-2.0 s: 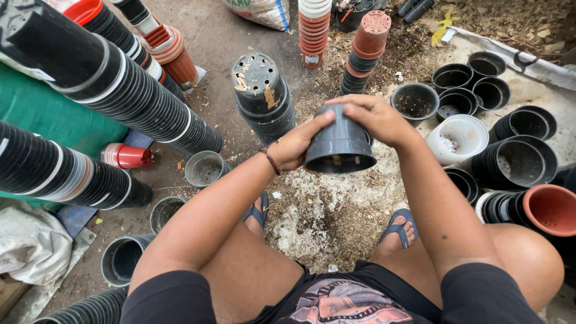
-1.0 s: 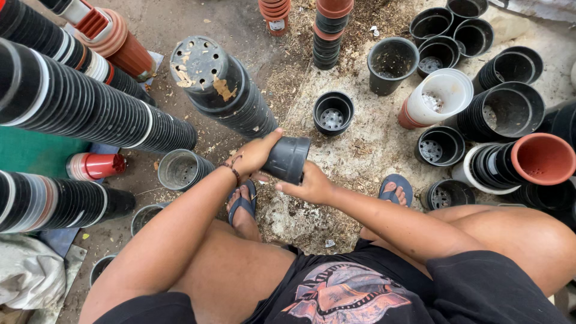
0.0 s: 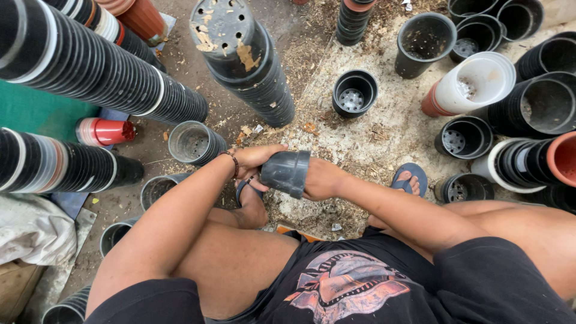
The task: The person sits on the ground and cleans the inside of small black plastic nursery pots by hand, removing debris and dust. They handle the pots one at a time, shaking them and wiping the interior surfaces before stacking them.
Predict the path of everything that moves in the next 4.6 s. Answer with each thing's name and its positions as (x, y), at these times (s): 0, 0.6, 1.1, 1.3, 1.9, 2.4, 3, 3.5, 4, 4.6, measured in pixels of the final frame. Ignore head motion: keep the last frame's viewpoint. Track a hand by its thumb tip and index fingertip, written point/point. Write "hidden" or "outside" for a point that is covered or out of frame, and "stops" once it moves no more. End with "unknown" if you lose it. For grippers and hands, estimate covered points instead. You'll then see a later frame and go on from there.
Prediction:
small black plastic pot: (285, 173) (282, 154) (360, 74) (357, 85) (370, 83) (397, 74) (389, 67) (388, 72) stops
black plastic pot with drainage holes: (354, 94) (354, 94) (354, 94) (354, 94) (376, 92) (392, 87) (385, 85) (385, 105) hidden hidden
short stack of nested black pots: (229, 38) (229, 38) (229, 38) (229, 38) (229, 38) (229, 38) (229, 38) (229, 38) (252, 38) (246, 38)
left hand: (286, 145)/(287, 164) (279, 136)/(273, 131) (266, 154)/(266, 156) (271, 150)/(266, 155) (288, 148)/(286, 141) (258, 136)/(249, 123) (241, 48)/(248, 15) (233, 101)/(189, 55) (262, 104)/(228, 49) (267, 100)/(225, 45)
right hand: (296, 190)/(286, 178) (299, 153)/(296, 152) (348, 101)/(353, 94) (351, 116)/(357, 91) (380, 92)/(377, 87) (398, 86)/(413, 84) (350, 81)/(364, 73) (254, 81)/outside (244, 70)/outside (243, 65)/outside

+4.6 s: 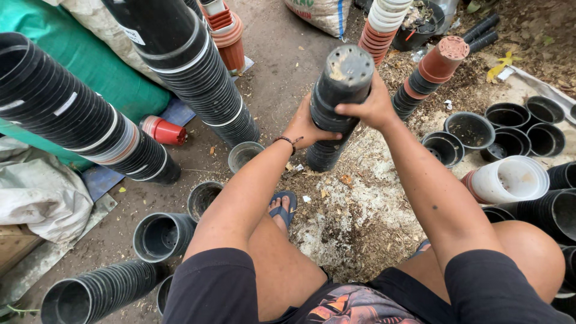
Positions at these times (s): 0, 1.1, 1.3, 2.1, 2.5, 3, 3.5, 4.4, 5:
short stack of nested black pots: (342, 88) (389, 161) (387, 179) (352, 194) (337, 188) (331, 192) (321, 195) (326, 172) (340, 165)
left hand: (337, 139)/(316, 89) (358, 190)/(402, 118) (363, 209)/(410, 151) (355, 219)/(367, 170) (331, 218)/(359, 172) (335, 215)/(342, 167) (335, 210)/(324, 179) (329, 185)/(340, 154) (329, 186)/(356, 143)
right hand: (341, 106)/(352, 58) (397, 124)/(370, 140) (390, 149)/(368, 157) (373, 231)/(358, 199) (346, 191)/(343, 202) (329, 222)/(327, 215) (344, 187)/(332, 192) (334, 213)/(329, 202) (341, 209)/(341, 184)

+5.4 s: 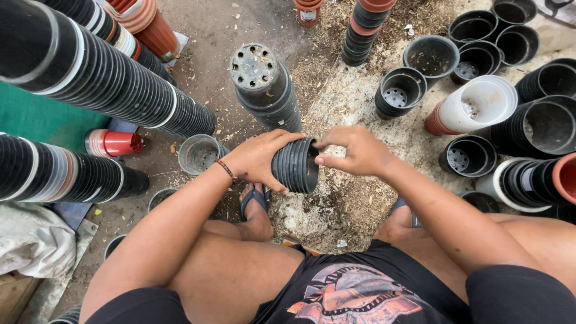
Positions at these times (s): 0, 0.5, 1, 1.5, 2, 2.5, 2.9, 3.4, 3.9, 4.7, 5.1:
short stack of nested black pots: (291, 166) (279, 171) (296, 170) (289, 183) (290, 171) (289, 170) (306, 182) (289, 200) (306, 172) (295, 171) (283, 178)
small black plastic pot: hidden hidden hidden (359, 137) (357, 136) (355, 157) (337, 136) (347, 113) (402, 95) stops
small black pot with dirt-crusted base: hidden hidden hidden hidden hidden hidden hidden hidden hidden (337, 122) (352, 155)
left hand: (281, 193)/(302, 134) (283, 199)/(295, 143) (299, 197)/(304, 140) (300, 205)/(297, 147) (300, 192)/(294, 138) (296, 193)/(293, 140) (309, 207)/(321, 138) (292, 226)/(314, 169) (296, 200)/(310, 139) (308, 182)/(290, 137) (296, 195)/(289, 142)
right hand: (318, 163)/(316, 147) (320, 160)/(338, 127) (317, 153)/(312, 158) (385, 120)/(376, 125) (375, 126)/(365, 130) (377, 137)/(376, 147) (359, 114)/(347, 121) (370, 94)/(368, 107) (387, 113)/(397, 97) (359, 107)/(348, 113) (367, 138)/(360, 145)

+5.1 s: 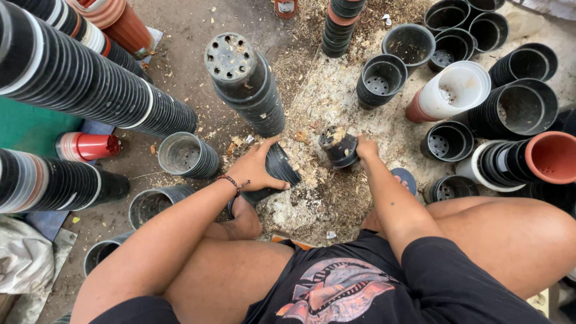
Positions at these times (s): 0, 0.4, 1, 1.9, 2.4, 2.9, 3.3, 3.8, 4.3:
short stack of nested black pots: (273, 171) (296, 164) (291, 175) (282, 179) stops
small black pot with dirt-crusted base: (339, 147) (336, 146) (328, 134) (338, 145) (340, 138) (344, 138) (345, 137) (344, 132) (342, 131)
left hand: (286, 188)/(277, 135) (290, 190)/(285, 143) (303, 172)/(289, 146) (321, 136)/(330, 136) (338, 144)/(323, 125) (328, 137)/(328, 125) (335, 137)/(333, 122) (319, 130)/(326, 119) (325, 132)/(327, 120)
right hand: (354, 129)/(347, 136) (358, 128)/(349, 135) (335, 114)/(341, 127) (337, 123)/(346, 135) (362, 111)/(351, 117) (363, 112)/(351, 117) (366, 111)/(355, 116) (365, 106)/(354, 113) (367, 106)/(356, 112)

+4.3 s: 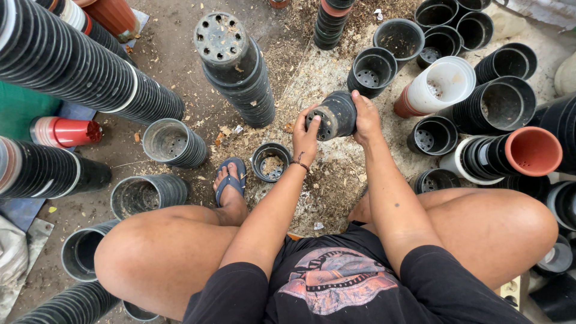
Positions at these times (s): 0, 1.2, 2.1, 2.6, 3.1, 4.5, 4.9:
short stack of nested black pots: (271, 162) (271, 162) (271, 162) (271, 162) (271, 162) (279, 161) (267, 181)
small black pot with dirt-crusted base: (331, 116) (330, 121) (328, 127) (388, 57) (372, 74) stops
left hand: (315, 117)/(316, 105) (286, 114)/(306, 113) (315, 111)/(317, 120) (300, 114)/(293, 102) (249, 143)/(251, 143) (282, 178)/(264, 161) (266, 181)/(251, 171)
right hand: (355, 92)/(345, 98) (351, 94)/(337, 100) (324, 106)/(334, 117) (381, 82)/(382, 74) (283, 190)/(283, 174) (341, 131)/(333, 132) (333, 124)/(325, 126)

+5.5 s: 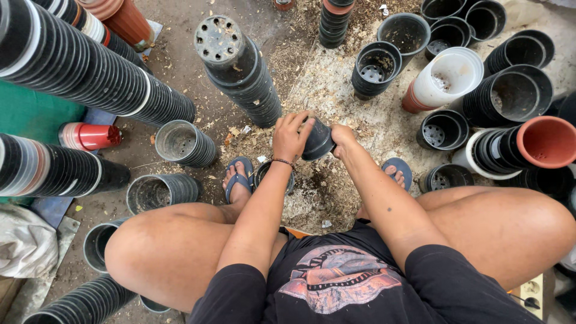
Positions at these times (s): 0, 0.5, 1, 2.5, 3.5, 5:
small black plastic pot: (316, 139) (317, 132) (313, 119) (309, 134) (298, 139) (317, 126)
left hand: (312, 123)/(310, 111) (300, 120)/(302, 120) (288, 118)/(301, 128) (302, 121)/(304, 109) (283, 115)/(295, 123) (321, 129)/(311, 105)
right hand: (330, 125)/(324, 128) (329, 110)/(328, 119) (334, 96)/(332, 109) (319, 159)/(301, 142) (282, 173)/(286, 149) (336, 110)/(324, 114)

